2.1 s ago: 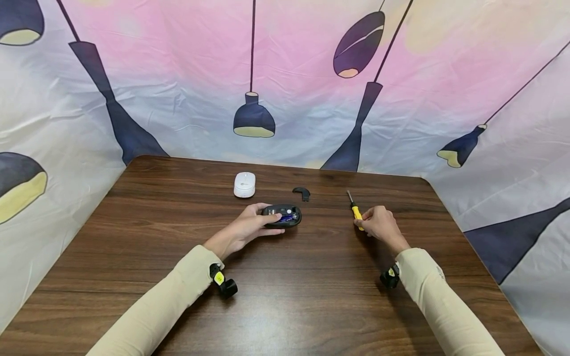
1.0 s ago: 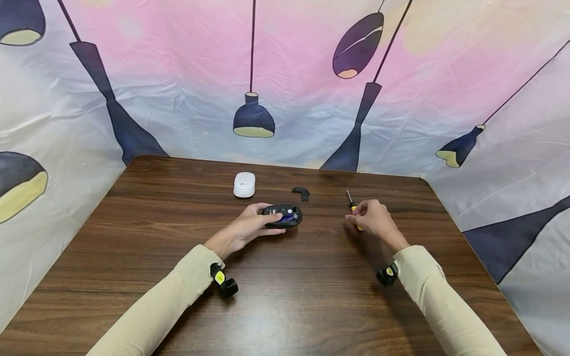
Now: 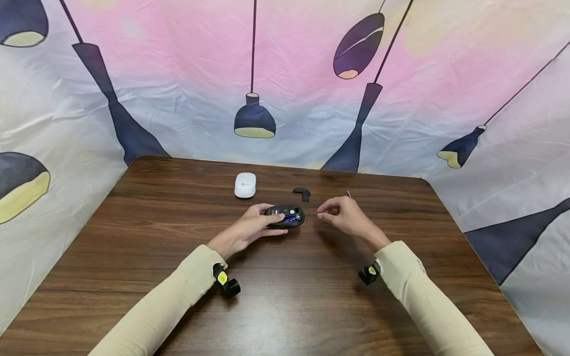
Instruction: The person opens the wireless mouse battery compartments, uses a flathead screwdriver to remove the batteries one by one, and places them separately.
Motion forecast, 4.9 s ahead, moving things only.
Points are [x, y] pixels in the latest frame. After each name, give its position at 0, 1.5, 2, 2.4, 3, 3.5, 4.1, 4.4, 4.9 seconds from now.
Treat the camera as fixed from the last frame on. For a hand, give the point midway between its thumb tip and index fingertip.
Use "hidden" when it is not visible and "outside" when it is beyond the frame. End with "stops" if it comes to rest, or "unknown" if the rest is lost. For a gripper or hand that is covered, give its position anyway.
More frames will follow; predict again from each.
blue battery: [290, 219] [291, 219] [292, 219] [293, 218] [298, 216] [307, 211] [321, 206] [325, 205] [328, 203]
right hand: [311, 215] [288, 218] [289, 218] [291, 217] [297, 212] [306, 208] [319, 205] [322, 203] [326, 201]

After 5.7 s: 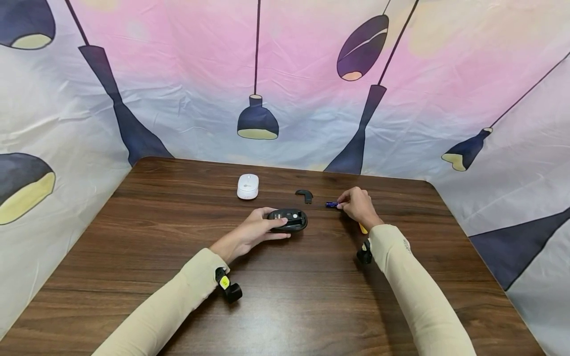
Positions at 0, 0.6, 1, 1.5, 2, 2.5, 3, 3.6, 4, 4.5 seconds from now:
black wireless mouse: [288, 220] [288, 220] [289, 220] [291, 218] [300, 216] [303, 215] stops
left hand: [276, 217] [277, 217] [278, 217] [282, 215] [292, 212] [294, 211] [291, 209] [282, 208] [263, 207] [238, 200]
right hand: [332, 205] [331, 205] [331, 205] [332, 204] [338, 205] [338, 205] [338, 205] [318, 203] [285, 201] [255, 202]

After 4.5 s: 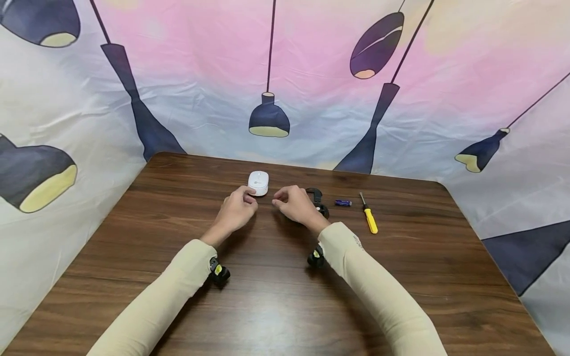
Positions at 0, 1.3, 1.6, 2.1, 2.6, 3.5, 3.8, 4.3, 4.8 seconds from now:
white wireless mouse: [258, 183] [259, 186] [260, 189] [260, 197] [263, 205] [272, 219] [275, 223] [280, 230] [287, 236]
left hand: [249, 197] [245, 191] [246, 193] [248, 201] [250, 211] [257, 225] [259, 230] [265, 237] [271, 243]
right hand: [266, 199] [257, 192] [258, 195] [259, 201] [263, 208] [271, 221] [274, 226] [279, 236] [284, 240]

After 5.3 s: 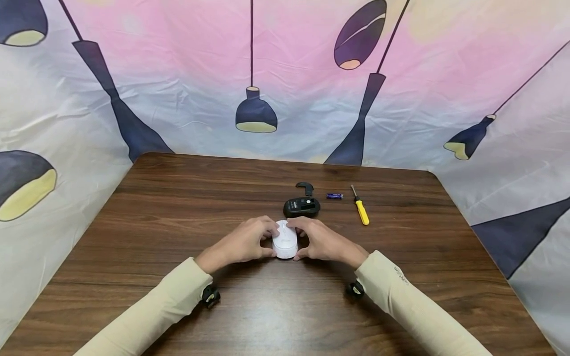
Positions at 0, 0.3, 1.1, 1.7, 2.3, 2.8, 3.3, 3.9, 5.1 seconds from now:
white wireless mouse: [285, 239] [287, 242] [290, 238] [290, 227] [288, 229] [288, 231] stops
left hand: [270, 248] [272, 250] [278, 242] [280, 230] [279, 219] [280, 215] [280, 214] [281, 214] [280, 229]
right hand: [282, 240] [284, 243] [286, 240] [286, 229] [286, 217] stops

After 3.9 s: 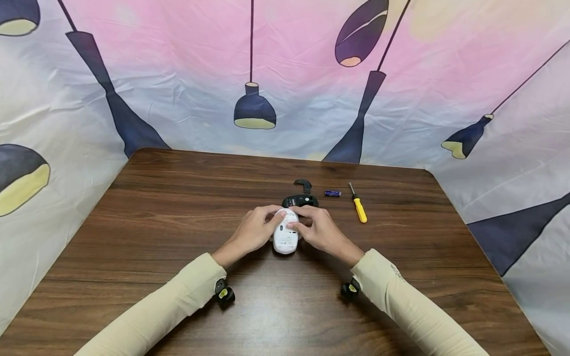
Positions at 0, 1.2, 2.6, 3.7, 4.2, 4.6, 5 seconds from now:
white battery cover: hidden [290, 215] [299, 205] [329, 217] stops
left hand: [279, 212] [279, 227] [281, 229] [276, 229] stops
right hand: [281, 217] [284, 218] [294, 207] [323, 216] stops

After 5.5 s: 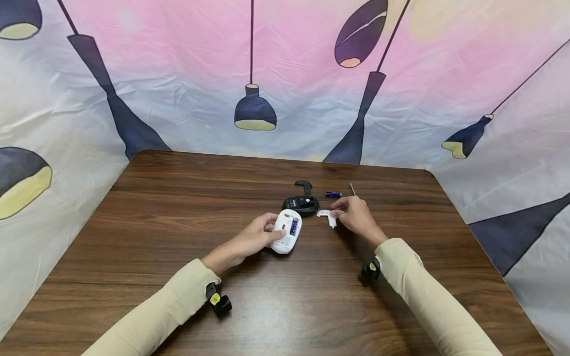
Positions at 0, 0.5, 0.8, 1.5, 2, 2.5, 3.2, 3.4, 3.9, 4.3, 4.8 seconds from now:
white wireless mouse: [286, 231] [287, 229] [287, 229] [285, 226] [285, 224] [284, 223] stops
yellow-handled screwdriver: [354, 192] [354, 192] [354, 192] [355, 203] [357, 203] [359, 194] [347, 188] [343, 188] [332, 198] [324, 205] [319, 212]
left hand: [278, 227] [278, 226] [277, 225] [278, 226] [278, 224] [277, 224] [276, 223] [275, 221] [272, 217] stops
right hand: [325, 210] [343, 200] [352, 203] [353, 215] [355, 214] [361, 204] [353, 196] [350, 197] [341, 200] [334, 203] [328, 207]

